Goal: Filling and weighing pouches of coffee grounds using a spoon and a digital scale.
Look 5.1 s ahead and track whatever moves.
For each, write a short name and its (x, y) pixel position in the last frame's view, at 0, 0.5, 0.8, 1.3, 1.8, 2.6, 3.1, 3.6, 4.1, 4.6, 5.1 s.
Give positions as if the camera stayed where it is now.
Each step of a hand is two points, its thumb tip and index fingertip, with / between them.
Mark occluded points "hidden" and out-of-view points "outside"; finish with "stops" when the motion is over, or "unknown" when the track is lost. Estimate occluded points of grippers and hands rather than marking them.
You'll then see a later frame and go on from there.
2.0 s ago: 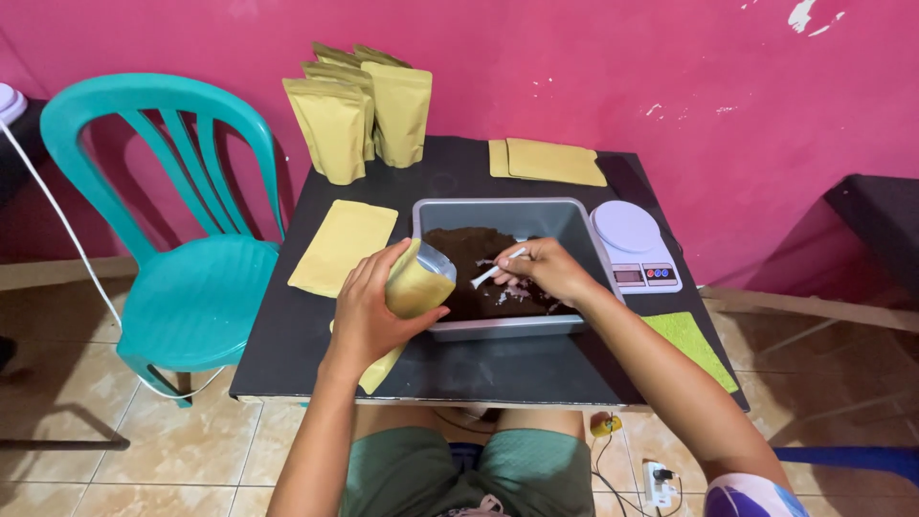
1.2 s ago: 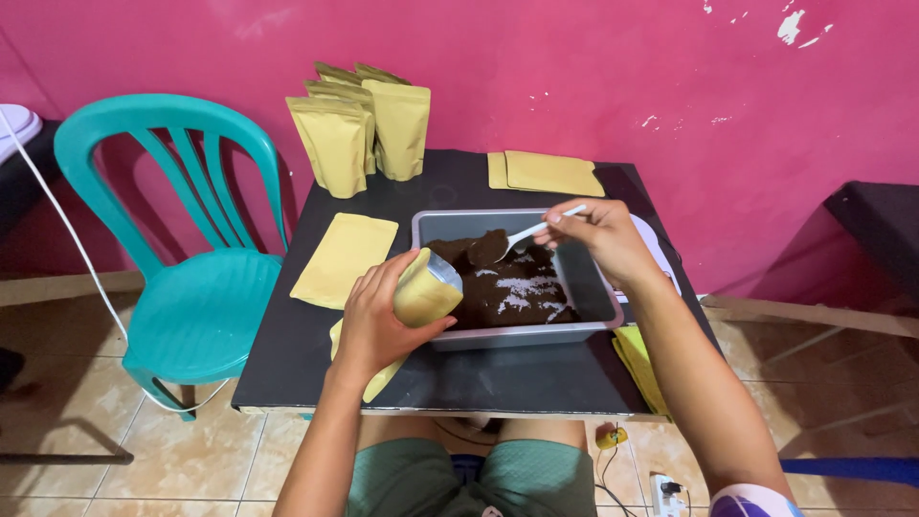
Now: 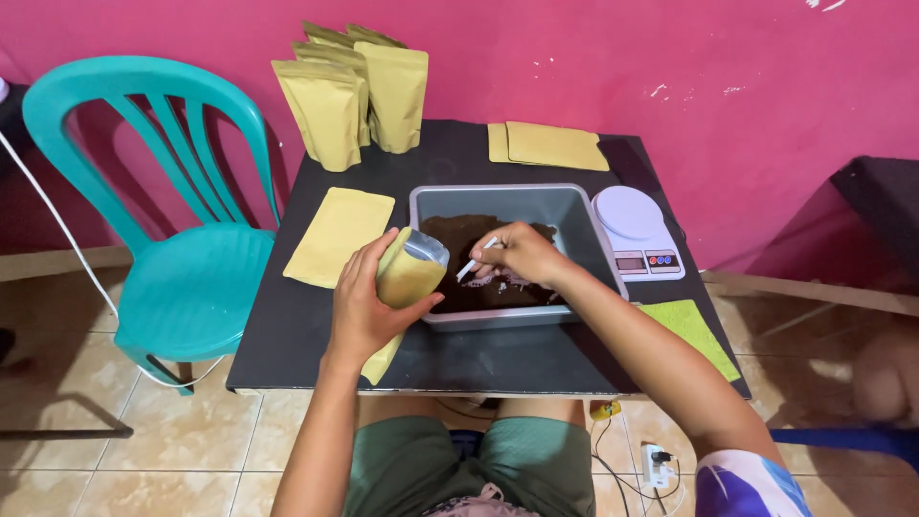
yellow-brown stand-up pouch: (401, 287) (397, 289) (399, 289) (402, 287) (388, 278) (381, 280) (395, 272) (407, 274) (415, 274) (393, 278) (394, 278)
white plastic spoon: (472, 263) (509, 232) (528, 207) (466, 254) (536, 215) (530, 220) (488, 253) (544, 201) (475, 239) (537, 256) (479, 263)
left hand: (441, 297)/(396, 232) (444, 302)/(399, 232) (446, 303)/(402, 233) (447, 302)/(395, 228) (430, 284)/(344, 221) (418, 290)/(333, 241) (434, 289)/(360, 228) (460, 282)/(403, 209) (465, 284)/(409, 209) (438, 279)/(384, 222) (439, 282)/(383, 221)
right hand: (479, 256)/(474, 258) (531, 212)/(526, 216) (555, 186)/(549, 187) (464, 266)/(451, 262) (552, 208)/(547, 206) (545, 211)/(541, 209) (502, 240)/(496, 242) (575, 184)/(569, 185) (478, 250)/(464, 242) (556, 247)/(546, 248) (490, 253)/(485, 255)

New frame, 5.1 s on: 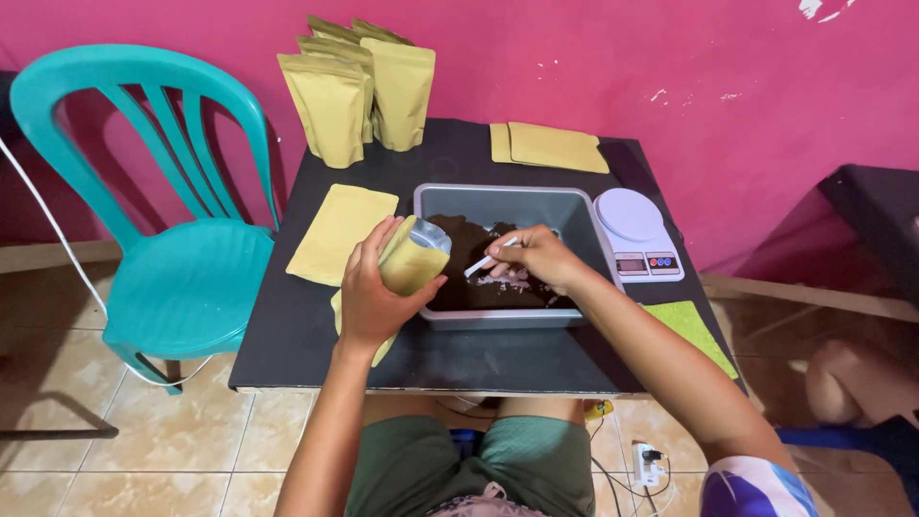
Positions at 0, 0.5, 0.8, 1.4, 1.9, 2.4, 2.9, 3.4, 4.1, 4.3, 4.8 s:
white plastic spoon: (482, 261) (530, 226) (538, 199) (493, 222) (502, 279) (502, 262) (541, 208) (456, 232) (540, 230) (502, 239) (496, 274)
right hand: (494, 252)/(489, 254) (552, 212)/(547, 213) (566, 181)/(561, 183) (521, 218)/(514, 211) (515, 271)/(504, 273) (518, 247)/(512, 248) (566, 190)/(563, 192) (476, 224)/(467, 221) (553, 225)/(549, 221) (508, 241)/(499, 234) (508, 267)/(496, 268)

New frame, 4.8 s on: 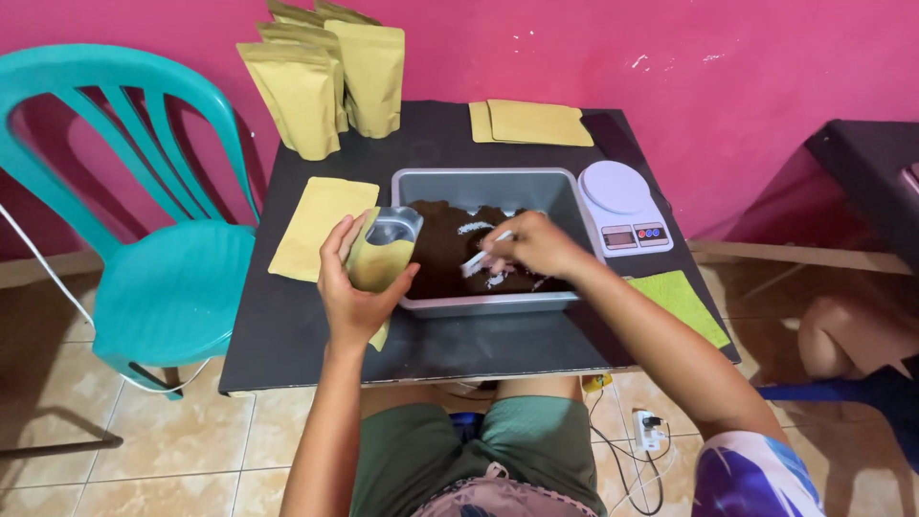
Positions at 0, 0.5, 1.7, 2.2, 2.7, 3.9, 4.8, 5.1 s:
white plastic spoon: (478, 257) (459, 252) (475, 190) (406, 239) (459, 233) (478, 252) (497, 190) (458, 189)
left hand: (423, 264)/(351, 217) (426, 270)/(357, 218) (435, 270)/(371, 207) (427, 266)/(360, 208) stops
right hand: (490, 249)/(478, 250) (473, 236)/(465, 240) (516, 148)/(510, 149) (479, 205)/(468, 197) (482, 225)/(474, 221) (503, 239)/(494, 240) (539, 160)/(532, 162) (508, 154)/(500, 157)

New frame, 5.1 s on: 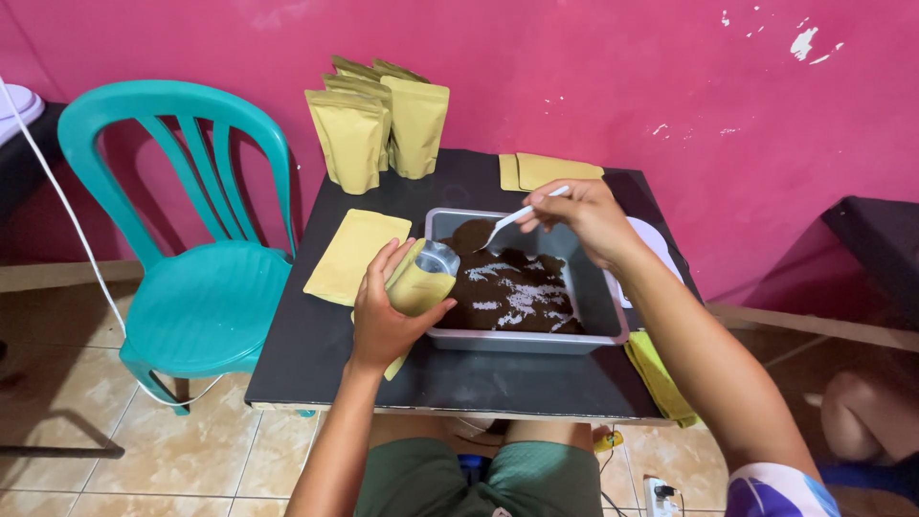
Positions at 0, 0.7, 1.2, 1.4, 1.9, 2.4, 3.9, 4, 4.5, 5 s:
yellow-brown stand-up pouch: (414, 293) (387, 296) (352, 307) (355, 305) (366, 306) (521, 327) (554, 278) (528, 304) (522, 314) (556, 274)
white plastic spoon: (511, 218) (520, 239) (477, 208) stops
gray plastic tub of coffee grounds: (523, 279) (523, 279) (523, 279) (523, 279) (523, 237) (531, 233) stops
left hand: (457, 303)/(398, 241) (425, 322)/(358, 282) (391, 338)/(311, 304) (394, 338)/(316, 302) (419, 332)/(331, 304) (515, 376)/(485, 320) (497, 298)/(497, 292) (487, 324)/(484, 311) (480, 346)/(473, 313) (465, 340)/(459, 313)
right hand: (538, 200)/(530, 202) (542, 240)/(535, 238) (484, 261)/(481, 207) (509, 318)/(518, 288) (501, 283)/(499, 270) (535, 363)/(533, 336) (570, 311)/(563, 305) (552, 334)/(547, 329) (520, 374)/(544, 310) (525, 332)/(539, 281)

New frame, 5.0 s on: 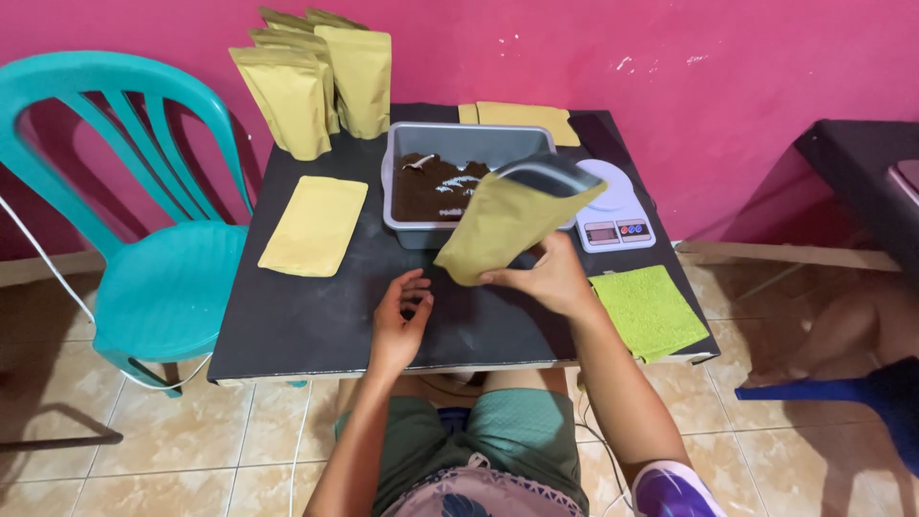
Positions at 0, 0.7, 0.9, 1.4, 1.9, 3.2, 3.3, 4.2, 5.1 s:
yellow-brown stand-up pouch: (511, 223) (477, 271) (491, 236) (489, 265) (470, 260) (505, 214) (529, 198) (490, 279) (633, 136)
left hand: (430, 300)/(422, 273) (440, 306)/(440, 284) (439, 304)/(438, 285) (443, 302)/(442, 286) (434, 300)/(427, 276) (433, 303)/(432, 283) (430, 300)/(429, 280) (439, 308)/(444, 289) (435, 304)/(441, 289)
right hand: (483, 285)/(495, 231) (477, 322)/(484, 281) (476, 293)/(486, 244) (493, 329)/(515, 267) (468, 315)/(478, 273) (480, 280)/(488, 223) (485, 277)/(499, 211) (526, 280)/(516, 278) (655, 152)/(653, 150)

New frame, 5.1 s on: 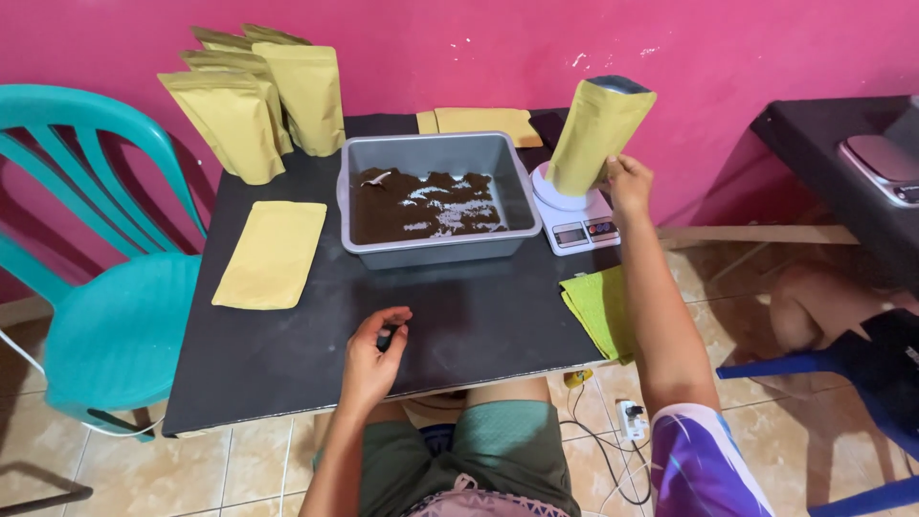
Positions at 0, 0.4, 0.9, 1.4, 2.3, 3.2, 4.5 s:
yellow-brown stand-up pouch: (593, 138) (594, 138) (594, 138) (601, 135) (550, 111) (501, 127) (509, 153)
right hand: (615, 153)/(613, 151) (664, 204)/(675, 202) (650, 204)/(657, 201) (564, 164)/(657, 137) (543, 116)/(530, 72) (502, 116)/(460, 96) (511, 142)/(474, 125)

